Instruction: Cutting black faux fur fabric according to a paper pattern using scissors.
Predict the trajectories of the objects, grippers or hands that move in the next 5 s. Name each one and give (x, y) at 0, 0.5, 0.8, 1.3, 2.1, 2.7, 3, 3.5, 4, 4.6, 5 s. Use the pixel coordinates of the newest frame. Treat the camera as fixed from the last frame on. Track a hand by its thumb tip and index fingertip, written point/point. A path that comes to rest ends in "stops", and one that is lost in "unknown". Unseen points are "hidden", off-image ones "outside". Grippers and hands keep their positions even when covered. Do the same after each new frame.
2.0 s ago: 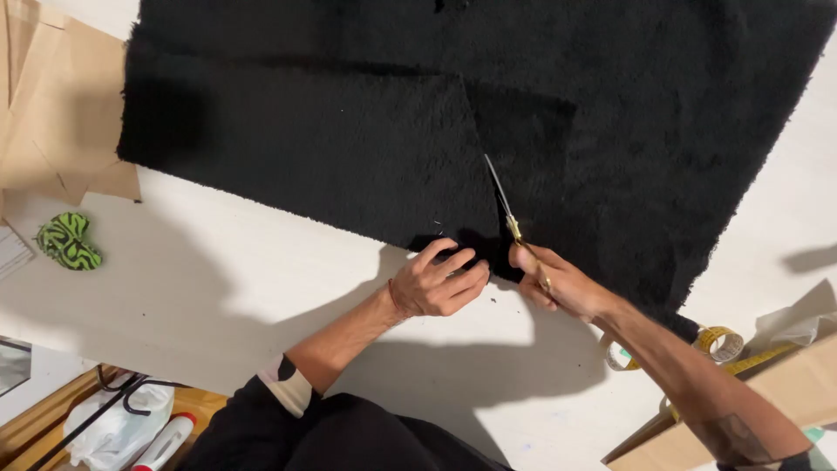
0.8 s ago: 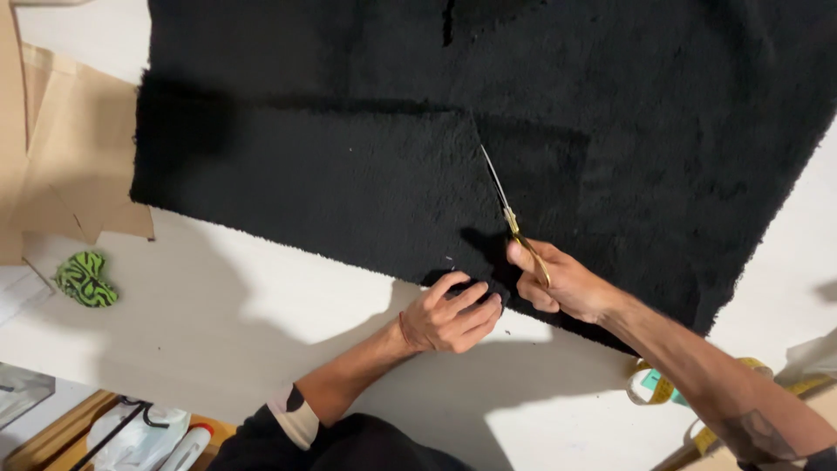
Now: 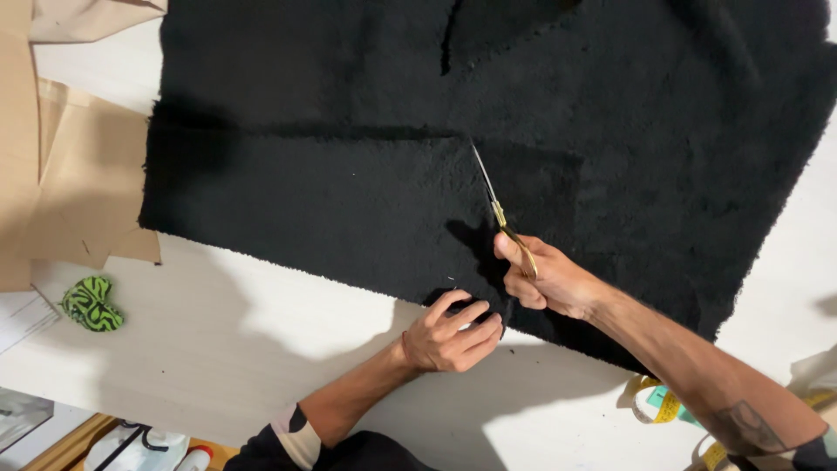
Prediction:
gold-handled scissors: (498, 212) (499, 202) (497, 194) (498, 188) (625, 299) (667, 210) (727, 184) (455, 255) (426, 209) (405, 223) (412, 284)
large black faux fur fabric: (562, 111) (562, 111) (562, 111) (562, 111) (562, 111) (505, 87) (492, 71) (428, 145) (277, 22) stops
tapered black fur piece: (337, 212) (345, 213) (345, 216) (347, 216) (361, 233) (361, 233) (361, 233) (398, 258) (404, 229) (407, 240) (378, 250)
left hand: (493, 333)/(491, 326) (495, 339)/(493, 332) (494, 341)/(493, 335) (494, 343)/(492, 337) (317, 141)/(286, 82) (309, 160)/(271, 104) (336, 188)/(292, 138) (308, 197)/(292, 135) (289, 226)/(299, 158) (265, 246)/(272, 178) (235, 234)/(262, 184)
right hand: (504, 235)/(502, 261) (505, 222)/(499, 252) (501, 215)/(495, 243) (500, 206)/(501, 236) (575, 287)/(610, 267) (614, 240)/(695, 197) (643, 208)/(714, 213) (407, 275)/(472, 234) (380, 231)/(455, 195) (362, 239)/(439, 201) (358, 269)/(397, 284)

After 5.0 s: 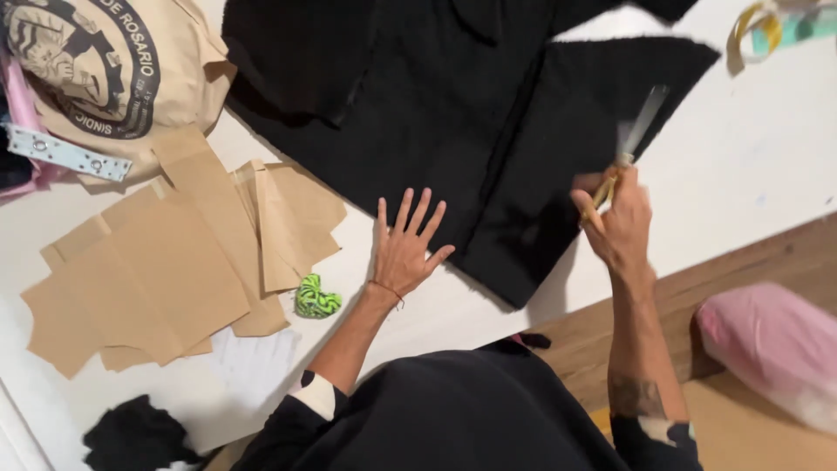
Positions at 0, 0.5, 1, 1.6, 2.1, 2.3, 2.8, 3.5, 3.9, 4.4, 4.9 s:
gold-handled scissors: (621, 164) (441, 327) (438, 314) (442, 302) (448, 287) (449, 283) (453, 268) (463, 256) (470, 247) (475, 234) (478, 226)
large black faux fur fabric: (438, 65) (438, 65) (361, 155) (366, 145) (373, 139) (377, 137) (384, 121) (404, 78) (436, 51) (440, 29) (448, 6)
left hand: (454, 246)/(440, 199) (440, 267)/(444, 251) (439, 262)/(441, 260) (442, 271)/(445, 267) (442, 271)/(444, 266) (441, 270)/(444, 265) (440, 275)/(437, 270) (441, 273)/(439, 270) (440, 273)/(432, 275) (436, 278)/(424, 280) (432, 282)/(420, 283)
right hand: (570, 188)/(601, 178) (439, 336)/(432, 358) (435, 322)/(423, 339) (434, 315)/(425, 332) (445, 298)/(433, 318) (440, 294)/(431, 315) (451, 278)/(437, 299) (459, 263)/(438, 280) (464, 256)/(450, 276) (469, 244)/(460, 267) (466, 238)/(461, 262)

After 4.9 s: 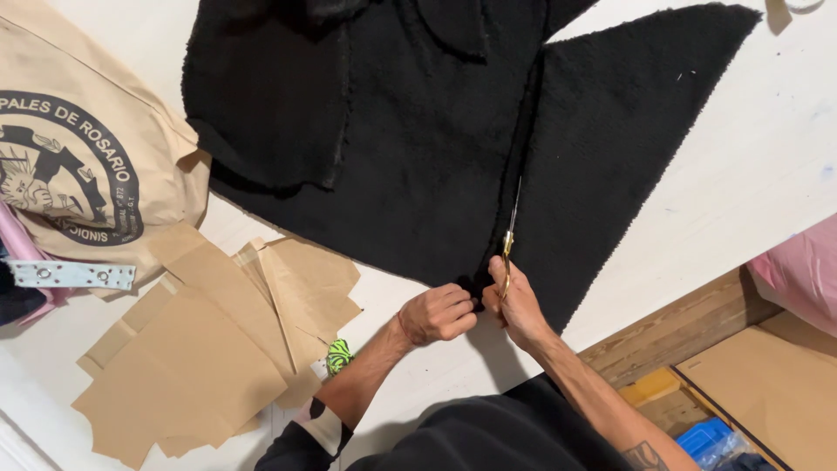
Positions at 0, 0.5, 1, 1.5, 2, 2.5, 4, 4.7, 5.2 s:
gold-handled scissors: (509, 239) (512, 226) (515, 208) (521, 190) (524, 176) (532, 160) (549, 111) (560, 80) (562, 82)
large black faux fur fabric: (425, 105) (433, 102) (434, 96) (434, 90) (433, 85) (438, 81) (442, 69) stops
right hand: (497, 258)/(496, 282) (503, 246)/(498, 270) (511, 225)/(504, 252) (513, 203)/(506, 230) (514, 190)/(509, 217) (517, 178)/(518, 204) (536, 125)/(528, 153) (562, 92)/(538, 127) (570, 92)/(547, 133)

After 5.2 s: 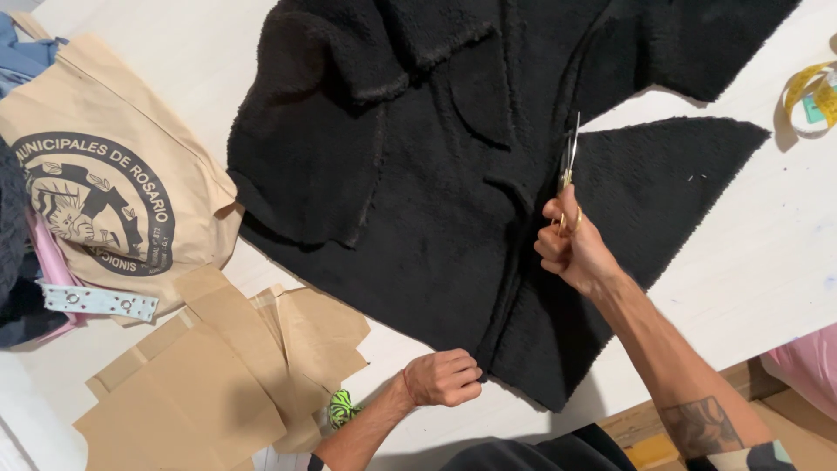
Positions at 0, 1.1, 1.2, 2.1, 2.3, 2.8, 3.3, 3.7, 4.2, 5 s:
gold-handled scissors: (566, 178) (640, 220) (652, 224) (673, 323) (652, 350) (626, 319) (738, 194) (752, 170) (751, 231) (751, 231)
large black faux fur fabric: (460, 150) (427, 125) stops
tapered black fur piece: (630, 233) (600, 268) (596, 277) (568, 289) (568, 289) (568, 289) (568, 289) (501, 273) (532, 224) (476, 307)
small black fur scrap: hidden (498, 296) (493, 320) (385, 379) (384, 379) (228, 454) outside stops
left hand: (478, 378)/(464, 382) (480, 274)/(479, 265) (485, 304)/(480, 288) (423, 347)/(406, 324) (427, 334)/(416, 327) (254, 400)/(252, 397) (259, 394)/(245, 402) (491, 325)/(469, 294) (567, 234)/(540, 189) (463, 322)/(441, 322)
right hand: (574, 187)/(553, 220) (599, 238)/(631, 241) (609, 240)/(635, 233) (637, 328)/(629, 319) (618, 352)/(614, 344) (607, 319)/(611, 313) (708, 201)/(750, 202) (737, 181)/(776, 169) (632, 159)/(686, 101) (504, 332)/(496, 301)

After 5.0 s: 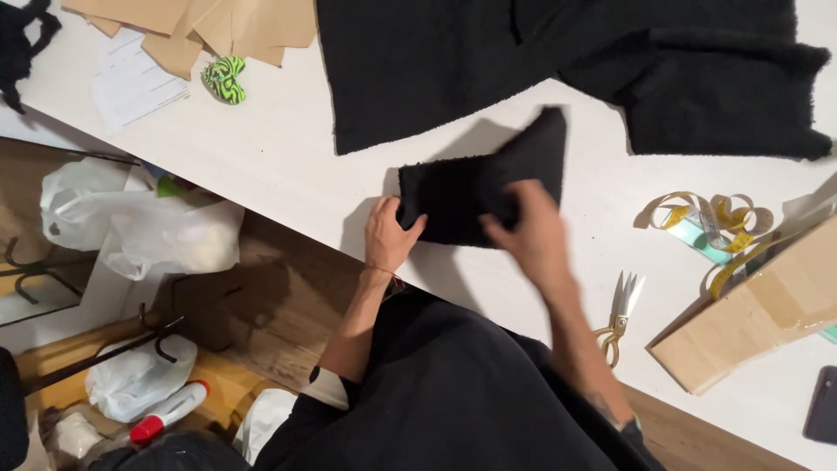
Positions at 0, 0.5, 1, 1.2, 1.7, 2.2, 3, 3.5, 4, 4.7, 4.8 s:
large black faux fur fabric: (523, 52) (523, 52) (523, 52) (523, 52) (523, 52) (523, 52) outside (607, 12) (593, 84) (571, 120) (580, 129)
tapered black fur piece: (481, 190) (469, 195) (504, 188) (629, 94) outside outside outside hidden hidden hidden hidden
left hand: (424, 214)/(402, 202) (428, 215)/(397, 182) (453, 208)/(439, 159) (547, 114)/(545, 50) outside unknown
right hand: (489, 219)/(513, 190) (493, 228)/(506, 211) (535, 223)/(578, 188) (651, 149)/(724, 108) outside outside (689, 119)/(728, 73) (667, 242)/(681, 235) (537, 394)/(545, 367) (615, 372)/(622, 361) (640, 375)/(647, 359)

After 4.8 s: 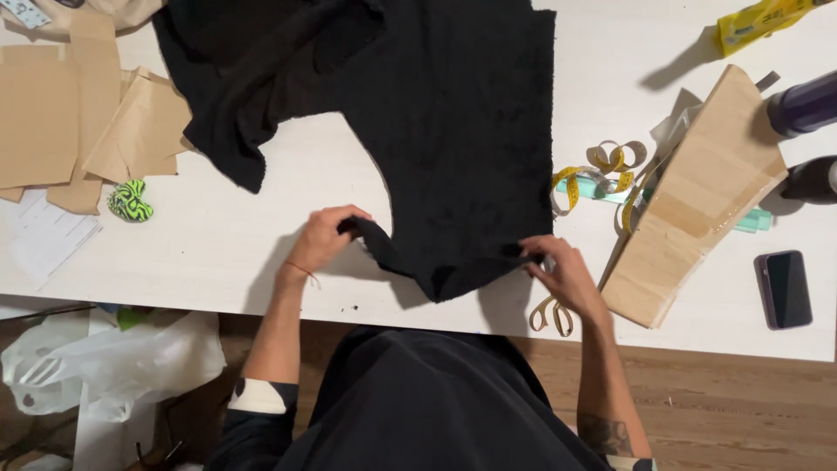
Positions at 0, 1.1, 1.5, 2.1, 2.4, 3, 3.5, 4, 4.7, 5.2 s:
large black faux fur fabric: (399, 92) (382, 113) (370, 133) (353, 114) (370, 108) (394, 97) (382, 111) (405, 176) (411, 142) (428, 160)
left hand: (364, 227)/(373, 219) (441, 235)/(437, 232) (328, 244)/(307, 220) (299, 270)/(271, 251) (297, 276)/(274, 261) (282, 274)/(261, 278) (254, 283)/(243, 289) (348, 225)/(312, 188) (325, 140)/(334, 122) (422, 362)/(440, 327)
right hand: (526, 265)/(525, 250) (377, 110)/(379, 98) (310, 76)/(309, 68) unknown

